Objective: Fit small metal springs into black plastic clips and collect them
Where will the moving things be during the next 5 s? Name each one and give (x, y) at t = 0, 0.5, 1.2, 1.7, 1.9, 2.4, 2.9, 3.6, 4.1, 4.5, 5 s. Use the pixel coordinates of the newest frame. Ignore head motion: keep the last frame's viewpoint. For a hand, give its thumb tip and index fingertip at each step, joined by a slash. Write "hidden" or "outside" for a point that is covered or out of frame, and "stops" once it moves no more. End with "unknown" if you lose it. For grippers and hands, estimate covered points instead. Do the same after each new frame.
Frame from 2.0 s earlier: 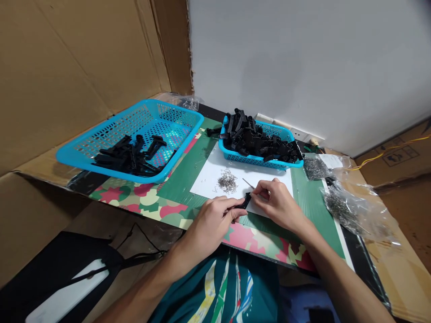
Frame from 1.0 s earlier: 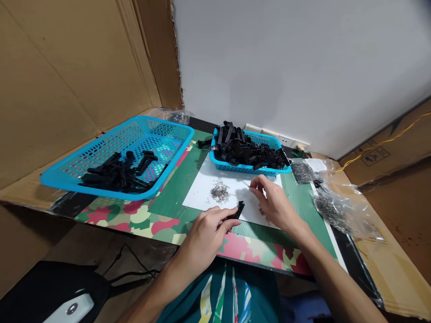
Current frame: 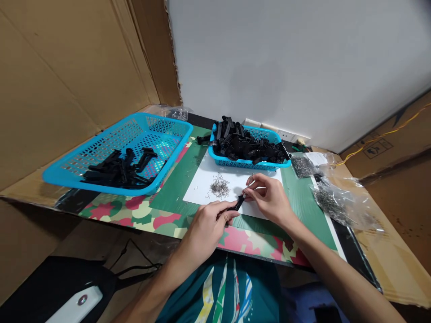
black plastic clip: (236, 205) (232, 208) (237, 209) (238, 209) (238, 208) (238, 208) (238, 207) (243, 199) (249, 207) (251, 211) (245, 189)
thin metal pick tool: (249, 186) (249, 186) (256, 180) (258, 179) (254, 193) (249, 197) (254, 192) (261, 183) (266, 186) (269, 189) (257, 180)
left hand: (230, 211)/(241, 209) (231, 209)/(238, 210) (230, 217)/(242, 211) (232, 218)/(242, 209) (232, 217)/(242, 209) (231, 217)/(242, 208) (229, 215)/(241, 206) (234, 212)/(246, 196) (230, 217)/(252, 201) (231, 216)/(253, 204) (242, 200)/(250, 187)
right hand: (243, 189)/(248, 188) (247, 187)/(249, 185) (257, 187)/(250, 186) (266, 182)/(255, 183) (259, 191)/(257, 198) (250, 198)/(257, 208) (251, 198)/(256, 209) (260, 184)/(252, 188) (266, 191)/(261, 194) (269, 194)/(266, 198) (258, 182)/(254, 191)

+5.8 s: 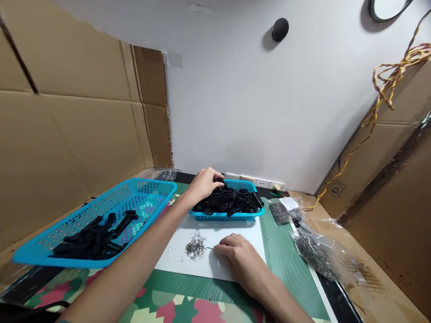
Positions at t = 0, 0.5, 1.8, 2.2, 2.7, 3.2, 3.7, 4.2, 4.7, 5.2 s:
black plastic clip: hidden hidden hidden (101, 229) (92, 234) (164, 245) (200, 250) (198, 257) (200, 249) (205, 250)
thin metal pick tool: (212, 249) (217, 253) (217, 253) (217, 253) (217, 253) (217, 253) (215, 250) (214, 250) (212, 252) (209, 260)
left hand: (223, 183)/(226, 179) (220, 180)/(222, 183) (112, 237)/(109, 234) (110, 234)/(114, 230) (103, 217)/(89, 228) (166, 226)/(159, 237) (208, 250)/(208, 243) (212, 252)/(208, 263) (198, 248)/(210, 246) (203, 252)/(212, 245)
right hand: (226, 253)/(215, 258) (235, 240)/(227, 242) (216, 242)/(213, 246) (222, 243)/(215, 242) (227, 239)/(220, 245) (217, 245)/(220, 246) (216, 249)/(215, 238) (210, 254)/(211, 254) (213, 259)/(211, 268) (208, 267)/(209, 280)

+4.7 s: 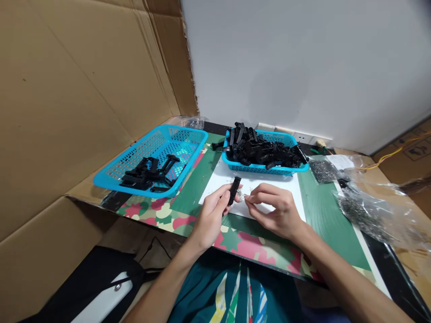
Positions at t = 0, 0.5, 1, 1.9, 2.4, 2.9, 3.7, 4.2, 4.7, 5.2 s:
left hand: (233, 190)/(243, 190) (238, 194)/(244, 189) (239, 194)/(245, 191) (239, 194)/(245, 190) (240, 194)/(246, 190) stops
right hand: (249, 201)/(247, 209) (243, 207)/(245, 217) (244, 204)/(242, 213) (244, 206)/(238, 210) (244, 208)/(240, 211) (246, 207)/(243, 212) (247, 207)/(246, 212) (245, 210)/(247, 216) (247, 205)/(244, 209) (247, 206)/(241, 209)

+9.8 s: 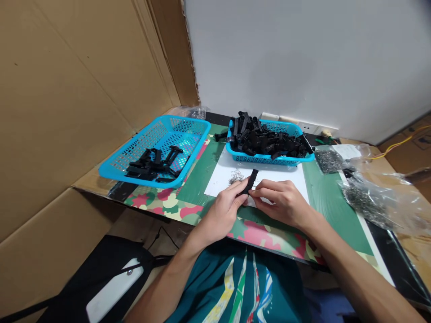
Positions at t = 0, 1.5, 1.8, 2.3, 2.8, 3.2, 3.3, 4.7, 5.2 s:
black plastic clip: (249, 184) (249, 194) (250, 195) (244, 198) (243, 199) (244, 199) (244, 198) (241, 182) (241, 183)
thin metal pick tool: hidden hidden (269, 170) (256, 175) (256, 177) (256, 180) (255, 180) (256, 185) (256, 185)
left hand: (249, 193)/(259, 177) (244, 199)/(245, 193) (246, 200)/(247, 196) (247, 201)/(250, 197) (249, 201)/(251, 198) (249, 202)/(251, 201) (249, 202)/(251, 201) (241, 192)/(243, 193) (241, 193)/(244, 193)
right hand: (254, 195)/(252, 199) (270, 185)/(270, 189) (268, 179)/(264, 175) (248, 188)/(251, 190) (248, 188)/(250, 189) (247, 190)/(249, 195) (247, 191)/(249, 195) (262, 177)/(261, 181) (262, 177)/(258, 177)

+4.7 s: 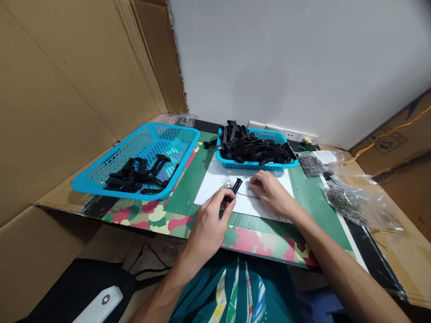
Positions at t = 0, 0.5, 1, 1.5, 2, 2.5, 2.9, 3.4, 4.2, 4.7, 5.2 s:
black plastic clip: (232, 191) (233, 192) (233, 192) (233, 192) (233, 192) (234, 192) (234, 193) (240, 202) stops
left hand: (233, 201)/(235, 201) (233, 202)/(236, 202) (234, 201)/(236, 203) (234, 202)/(237, 203) (234, 202)/(236, 203) (235, 200)/(236, 202) (235, 201)/(236, 191) (244, 208)/(247, 199) (241, 205)/(243, 194) stops
right hand: (253, 184)/(252, 188) (253, 185)/(249, 185) (251, 186)/(250, 189) (251, 186)/(250, 189) (257, 189)/(253, 189) (255, 183)/(252, 185) (249, 191)/(248, 195) (261, 199)/(259, 203) (283, 182)/(280, 183) (284, 185)/(284, 188) (285, 189)/(287, 189)

